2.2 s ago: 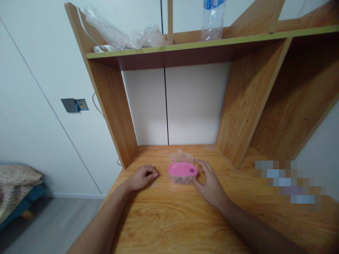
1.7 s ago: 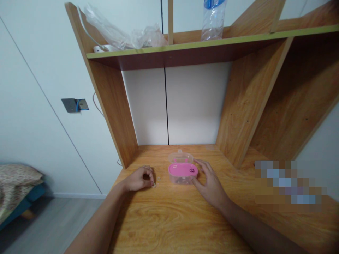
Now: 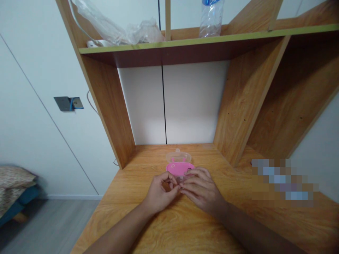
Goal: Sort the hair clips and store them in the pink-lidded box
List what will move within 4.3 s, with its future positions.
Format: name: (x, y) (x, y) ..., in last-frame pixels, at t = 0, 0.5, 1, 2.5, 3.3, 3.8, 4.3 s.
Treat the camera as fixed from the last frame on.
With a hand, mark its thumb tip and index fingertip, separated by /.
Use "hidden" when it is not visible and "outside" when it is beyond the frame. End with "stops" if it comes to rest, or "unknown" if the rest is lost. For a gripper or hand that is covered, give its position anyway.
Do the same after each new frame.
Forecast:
clear plastic box with pink tray and handle: (180, 169) (180, 169) (179, 170) (185, 177) stops
small silver ornamented hair clip: (179, 186) (181, 184) (189, 174) stops
small thin ring-shaped hair clip: hidden hidden hidden hidden (155, 183) (158, 175) (183, 187)
left hand: (181, 185)/(175, 187) (180, 182)/(177, 183) (174, 180)/(167, 160) (153, 185)/(152, 181) (156, 184)/(154, 186) (159, 174)/(159, 177) (184, 186)/(180, 186)
right hand: (184, 192)/(180, 187) (186, 188)/(182, 185) (192, 176)/(190, 174) (195, 171)/(193, 163) (195, 170)/(193, 163) (195, 172)/(192, 166) (185, 190)/(183, 186)

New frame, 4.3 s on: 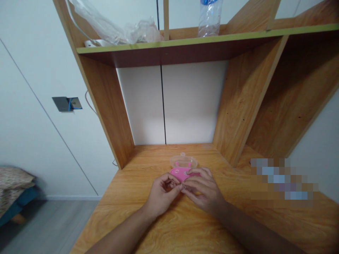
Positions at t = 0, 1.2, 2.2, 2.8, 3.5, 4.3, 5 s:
small thin ring-shaped hair clip: (182, 187) (183, 185) (178, 181) (178, 182) (181, 183) (174, 179) (177, 179)
left hand: (183, 186)/(178, 187) (178, 192)/(187, 185) (174, 183)/(178, 181) (175, 183)/(177, 181) (178, 188)/(183, 184) (173, 178)/(174, 178) (177, 186)/(169, 166)
right hand: (184, 190)/(182, 186) (185, 187)/(181, 184) (187, 182)/(188, 180) (190, 179)/(189, 178) (184, 186)/(180, 183) (185, 183)/(184, 173) (196, 168)/(198, 157)

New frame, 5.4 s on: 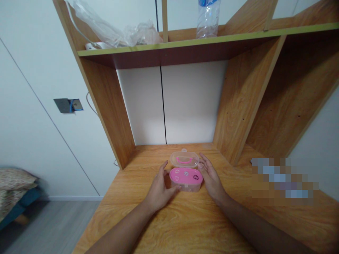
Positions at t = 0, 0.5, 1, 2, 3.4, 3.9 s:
clear plastic box with pink tray and handle: (186, 177) (183, 175) (183, 176) (182, 176) (184, 176) (194, 162)
left hand: (179, 187)/(168, 162) (178, 184)/(169, 161) (179, 184)/(175, 165) (184, 189)/(176, 168) (181, 185)/(177, 168) (176, 182)/(170, 164)
right hand: (199, 164)/(200, 153) (191, 172)/(188, 167) (191, 177)/(185, 172) (184, 188)/(184, 175) (185, 186)/(180, 170) (193, 171)/(194, 158)

